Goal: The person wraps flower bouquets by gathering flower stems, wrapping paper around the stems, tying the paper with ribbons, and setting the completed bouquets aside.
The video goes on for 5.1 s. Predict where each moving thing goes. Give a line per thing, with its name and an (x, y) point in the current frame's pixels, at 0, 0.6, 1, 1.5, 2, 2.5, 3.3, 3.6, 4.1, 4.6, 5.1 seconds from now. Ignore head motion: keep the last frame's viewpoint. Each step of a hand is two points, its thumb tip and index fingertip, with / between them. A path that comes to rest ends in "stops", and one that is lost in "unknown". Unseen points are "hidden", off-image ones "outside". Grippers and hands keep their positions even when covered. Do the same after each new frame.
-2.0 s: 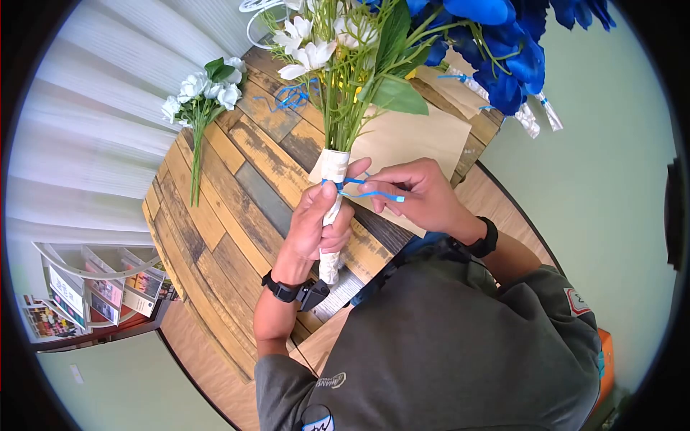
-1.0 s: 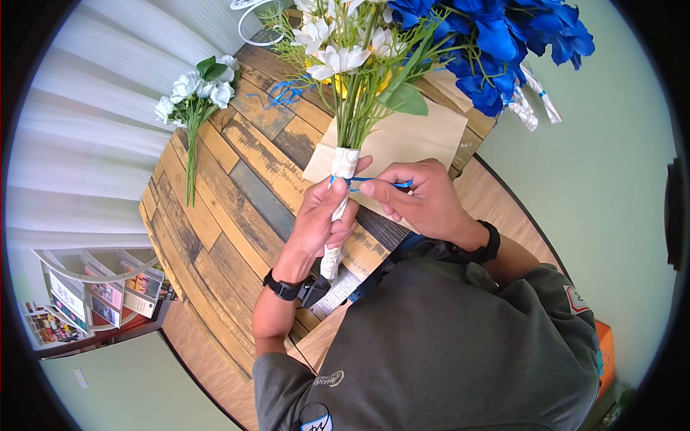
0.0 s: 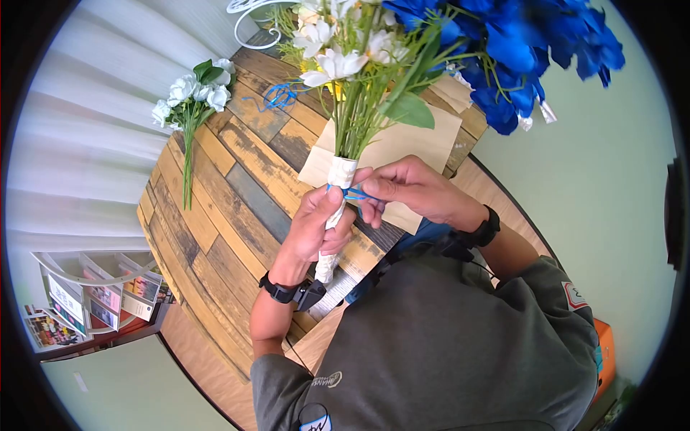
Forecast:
blue and white flower bouquet with paper-wrapped stems: (361, 108) (366, 112) (371, 110) (372, 111) (375, 113) (375, 110) (400, 115) (399, 117) (421, 115) (429, 131) (441, 143)
thin blue ribbon: (351, 194) (347, 193) (351, 194) (350, 193) (354, 193) (356, 190) (360, 196) (357, 197) (349, 198) (364, 203) (356, 226)
left hand: (329, 184)/(367, 173) (338, 187)/(367, 174) (344, 189)/(367, 174) (347, 191)/(367, 175) (350, 195)/(369, 178) (353, 190)/(368, 173) (366, 205)/(370, 184) (369, 214)/(368, 190) (370, 205)/(373, 207) (376, 217)/(394, 224) (373, 232)/(400, 248)
right hand: (369, 181)/(358, 196) (364, 192)/(358, 206) (364, 194)/(362, 211) (358, 206)/(357, 220) (379, 191)/(380, 208) (386, 206)/(384, 208) (364, 226)/(360, 224) (351, 234)/(363, 232) (292, 153)/(286, 147) (415, 196)/(403, 192) (372, 229)/(341, 232)

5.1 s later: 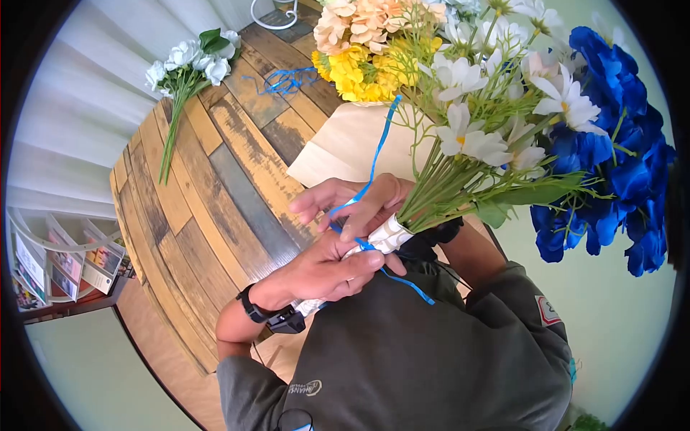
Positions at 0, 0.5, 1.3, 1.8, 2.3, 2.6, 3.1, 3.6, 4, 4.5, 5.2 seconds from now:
blue and white flower bouquet with paper-wrapped stems: (458, 172) (450, 174) (380, 150) (420, 171) (433, 171) (443, 188) (423, 167) (378, 135) (395, 135) (423, 148) (432, 164)
thin blue ribbon: (361, 241) (363, 240) (348, 227) (360, 234) (358, 237) (365, 243) (353, 232) (351, 207) (359, 203) (358, 254) (364, 223)
left hand: (377, 250)/(397, 267) (377, 249)/(391, 268) (354, 225)/(375, 236) (376, 239)/(392, 253) (369, 245)/(390, 257) (375, 251)/(394, 266) (365, 236)/(379, 255) (356, 209)/(369, 200) (359, 210)/(359, 194) (352, 237)/(358, 226) (379, 223)/(390, 242)
right hand: (382, 249)/(351, 249) (366, 224)/(352, 224) (400, 206)/(392, 220) (394, 196)/(385, 177) (373, 233)/(350, 219) (365, 231)/(338, 220) (370, 225)/(361, 214) (396, 228)/(391, 221) (388, 234)/(382, 236) (344, 231)/(340, 240) (432, 207)/(419, 189)

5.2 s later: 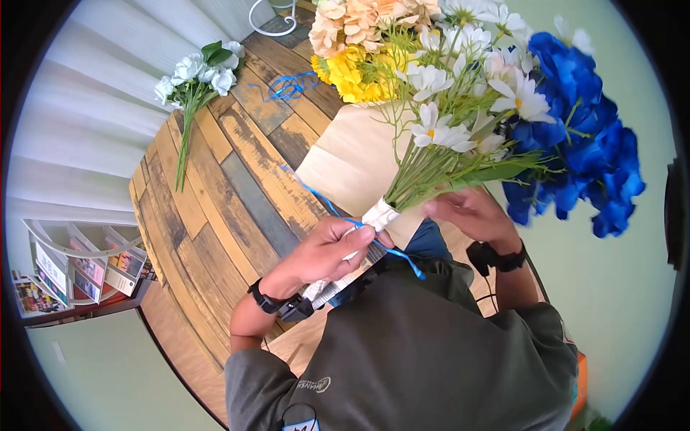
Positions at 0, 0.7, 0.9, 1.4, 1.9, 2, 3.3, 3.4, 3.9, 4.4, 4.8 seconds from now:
blue and white flower bouquet with paper-wrapped stems: (431, 162) (322, 115) (265, 148) (255, 186) (262, 178) (263, 187) stops
thin blue ribbon: (357, 225) (319, 232) (292, 225) (283, 234) (297, 219) (299, 222) (293, 217) (294, 218) (291, 228) (294, 226) (294, 212)
left hand: (370, 226)/(386, 243) (292, 226)/(338, 243) (278, 229)/(307, 231) (278, 237)/(300, 239) (300, 227)/(307, 236) (303, 227)/(304, 233) (299, 234)/(298, 232) (294, 236)/(290, 231) (284, 233)/(288, 208) (290, 232)/(289, 229) (292, 227)/(294, 233)
right hand: (430, 206)/(417, 188) (334, 222)/(328, 221) (311, 219)/(312, 221) (280, 224)/(280, 229) (295, 211)/(294, 216) (297, 214)/(297, 218) (292, 229)/(291, 225) (294, 227)/(294, 224) (294, 223)/(294, 222) (291, 218)/(294, 219) (291, 214)/(295, 218)

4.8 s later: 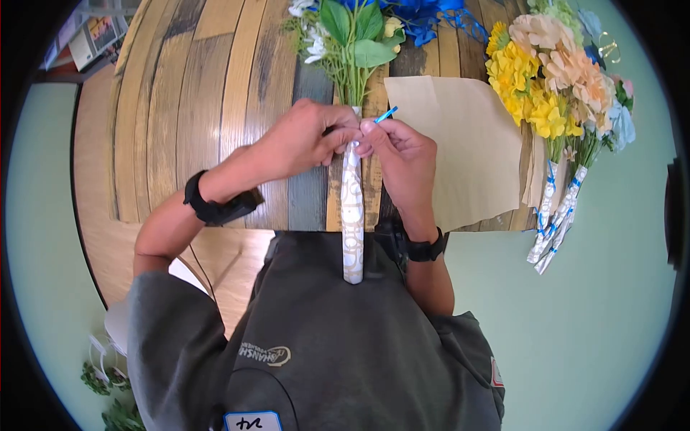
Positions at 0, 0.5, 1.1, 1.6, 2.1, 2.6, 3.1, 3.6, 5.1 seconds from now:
thin blue ribbon: (373, 123) (363, 128) (359, 137) stops
right hand: (369, 122)/(364, 128) (367, 140)/(371, 124) (366, 146)/(368, 136) (365, 143)/(370, 132) (364, 147)/(367, 137) (362, 147)/(367, 137) (366, 146)/(370, 135) (368, 144)/(369, 140) (363, 150)/(369, 139)

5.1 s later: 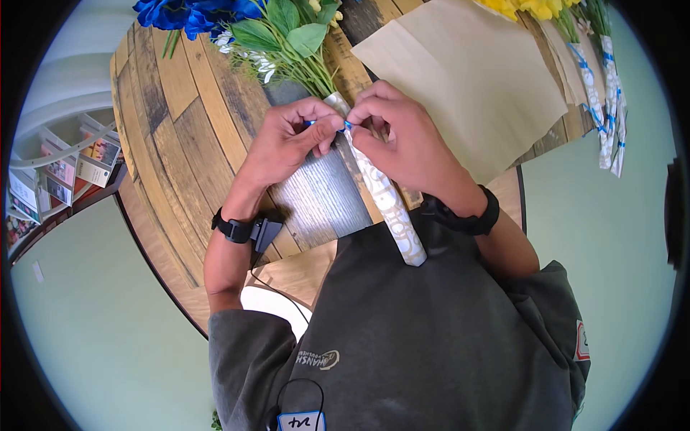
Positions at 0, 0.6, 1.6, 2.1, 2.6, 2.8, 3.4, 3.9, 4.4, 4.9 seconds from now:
thin blue ribbon: (346, 126) (348, 123) (351, 125) (347, 123) (345, 124) (343, 128) (347, 123) (333, 123) (327, 121) (323, 121)
left hand: (339, 121)/(341, 129) (339, 119)/(339, 127) (339, 122)/(339, 129) (318, 126)/(316, 134) (309, 121)/(317, 130) (313, 109)/(325, 125) (320, 116)/(322, 125) (326, 107)/(331, 119) (311, 117)/(316, 111) (318, 136)/(320, 138)
right hand: (357, 134)/(357, 120) (353, 131)/(361, 123) (363, 125)/(376, 134) (379, 121)/(396, 132) (380, 115)/(378, 127) (361, 112)/(356, 131) (358, 99)/(352, 114) (342, 114)/(336, 106) (343, 126)/(339, 118) (339, 135)/(333, 126)

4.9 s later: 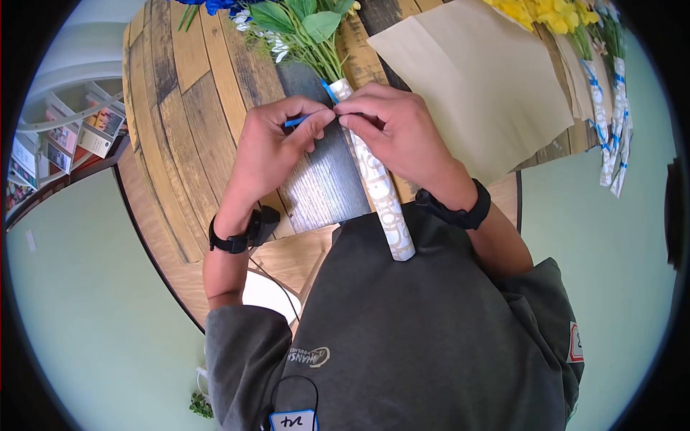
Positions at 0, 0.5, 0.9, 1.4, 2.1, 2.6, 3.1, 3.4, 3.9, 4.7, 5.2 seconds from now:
thin blue ribbon: (333, 103) (337, 106) (348, 108) (348, 108) (352, 112) (345, 107) (349, 110) (348, 109) (350, 105) (350, 105) (346, 110)
left hand: (327, 117)/(329, 120) (330, 119)/(343, 95) (338, 116)/(342, 104) (343, 119)/(346, 109) (342, 119)/(348, 112) (341, 111)/(343, 118) (341, 118)/(340, 118) (342, 116)/(340, 117) (345, 110)/(348, 113) (346, 110)/(348, 115) (345, 104)/(345, 115)
right hand: (348, 119)/(343, 109) (349, 116)/(346, 108) (352, 110)/(347, 109) (355, 108)/(351, 103) (355, 108)/(352, 106) (348, 121)/(348, 95) (357, 115)/(350, 103) (356, 120)/(349, 105) (354, 119)/(352, 96) (353, 115)/(357, 108) (355, 116)/(356, 109)

